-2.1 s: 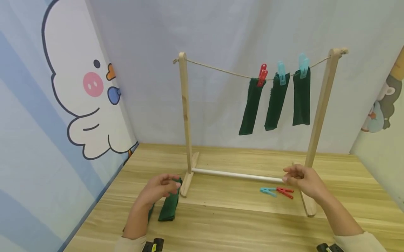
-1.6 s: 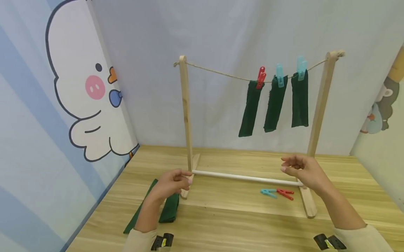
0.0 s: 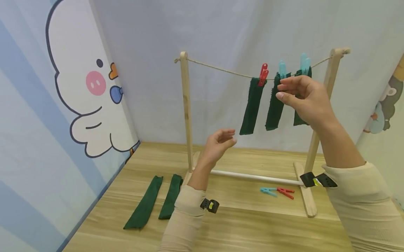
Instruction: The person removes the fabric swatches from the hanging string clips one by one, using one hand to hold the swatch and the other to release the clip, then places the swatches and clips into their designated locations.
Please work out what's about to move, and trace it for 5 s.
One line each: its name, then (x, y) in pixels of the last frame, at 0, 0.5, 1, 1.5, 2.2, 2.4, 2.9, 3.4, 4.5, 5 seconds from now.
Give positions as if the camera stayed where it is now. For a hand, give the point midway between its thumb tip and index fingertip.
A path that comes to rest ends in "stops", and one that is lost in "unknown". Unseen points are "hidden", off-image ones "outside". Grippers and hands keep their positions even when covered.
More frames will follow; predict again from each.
dark green fabric strip: (252, 106) (252, 106) (254, 110) (253, 111) (252, 113) (252, 113) (249, 112) (248, 111) (248, 114) (232, 154)
red clothespin: (263, 75) (263, 75) (263, 75) (263, 74) (265, 78) (266, 78) (268, 80) (269, 80) (273, 76) (275, 82)
left hand: (231, 135) (238, 129) (243, 134) (243, 138) (239, 138) (239, 138) (238, 138) (237, 138) (234, 141) (232, 143)
right hand: (272, 92) (270, 79) (266, 72) (259, 71) (259, 79) (260, 78) (261, 84) (264, 81) (271, 79) (273, 84)

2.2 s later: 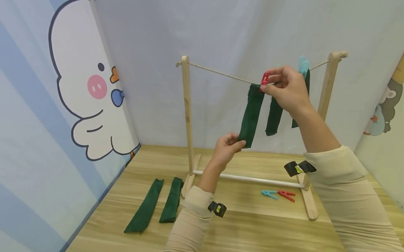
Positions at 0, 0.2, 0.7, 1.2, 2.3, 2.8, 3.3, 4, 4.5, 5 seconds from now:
dark green fabric strip: (252, 115) (252, 116) (249, 115) (248, 114) (247, 117) (232, 157) (232, 155) (226, 158) (219, 160) (210, 163)
red clothespin: (264, 81) (266, 81) (267, 83) (268, 83) (272, 79) (274, 85) (277, 93) (277, 104) (275, 109) (274, 117)
left hand: (240, 140) (239, 140) (239, 140) (237, 140) (234, 143) (232, 145) (231, 149) (223, 152) (217, 153) (208, 156)
right hand: (259, 82) (259, 81) (261, 87) (264, 84) (271, 82) (272, 87) (275, 95) (275, 106) (273, 111) (272, 119)

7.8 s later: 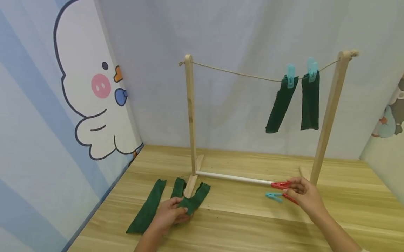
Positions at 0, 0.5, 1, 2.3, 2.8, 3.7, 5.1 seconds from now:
dark green fabric strip: (196, 199) (198, 205) (203, 205) stops
red clothespin: (280, 185) (288, 196) (293, 206) stops
left hand: (186, 201) (188, 212) (189, 216) (186, 205) (201, 190) (224, 167) (259, 135)
right hand: (277, 181) (286, 195) (291, 202) (294, 183) (300, 163) (305, 125) (296, 87)

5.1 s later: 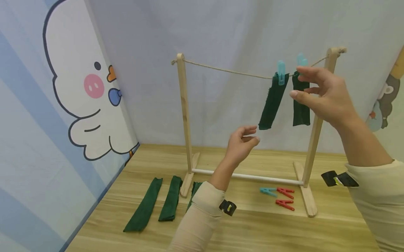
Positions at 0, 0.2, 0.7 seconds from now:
left hand: (252, 132) (253, 126) (260, 120)
right hand: (286, 84) (286, 79) (278, 73)

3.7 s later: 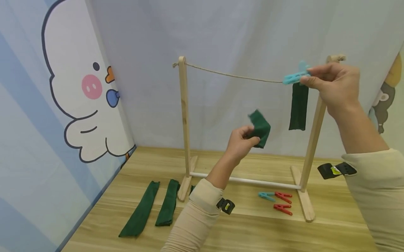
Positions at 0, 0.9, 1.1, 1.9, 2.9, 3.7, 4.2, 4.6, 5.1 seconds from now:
dark green fabric strip: (261, 128) (256, 143) (253, 148) (238, 161) (225, 172) (218, 177) (216, 184) (214, 189) (212, 194)
light blue clothespin: (295, 78) (296, 90) (294, 99) (289, 140) (286, 176) (280, 189) (277, 193) (275, 195) (274, 204)
left hand: (253, 134) (250, 141) (246, 145) (232, 158) (221, 169) (214, 172) (211, 180) (209, 185) (206, 191)
right hand: (295, 78) (295, 90) (293, 99) (286, 140) (283, 175) (277, 187) (275, 190) (274, 192) (272, 201)

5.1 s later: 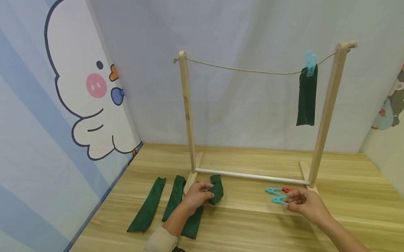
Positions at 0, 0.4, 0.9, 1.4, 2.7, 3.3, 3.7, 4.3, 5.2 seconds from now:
dark green fabric strip: (217, 190) (215, 192) (215, 202) (214, 207) (213, 211) stops
light blue clothespin: (280, 200) (280, 208) (281, 214) stops
left hand: (211, 187) (207, 192) (208, 204) (205, 212) (214, 195) (225, 187) (230, 176) (239, 167) (254, 149)
right hand: (278, 197) (278, 204) (281, 211) (280, 210) (296, 168) (314, 153) (316, 142) (325, 117) (322, 87)

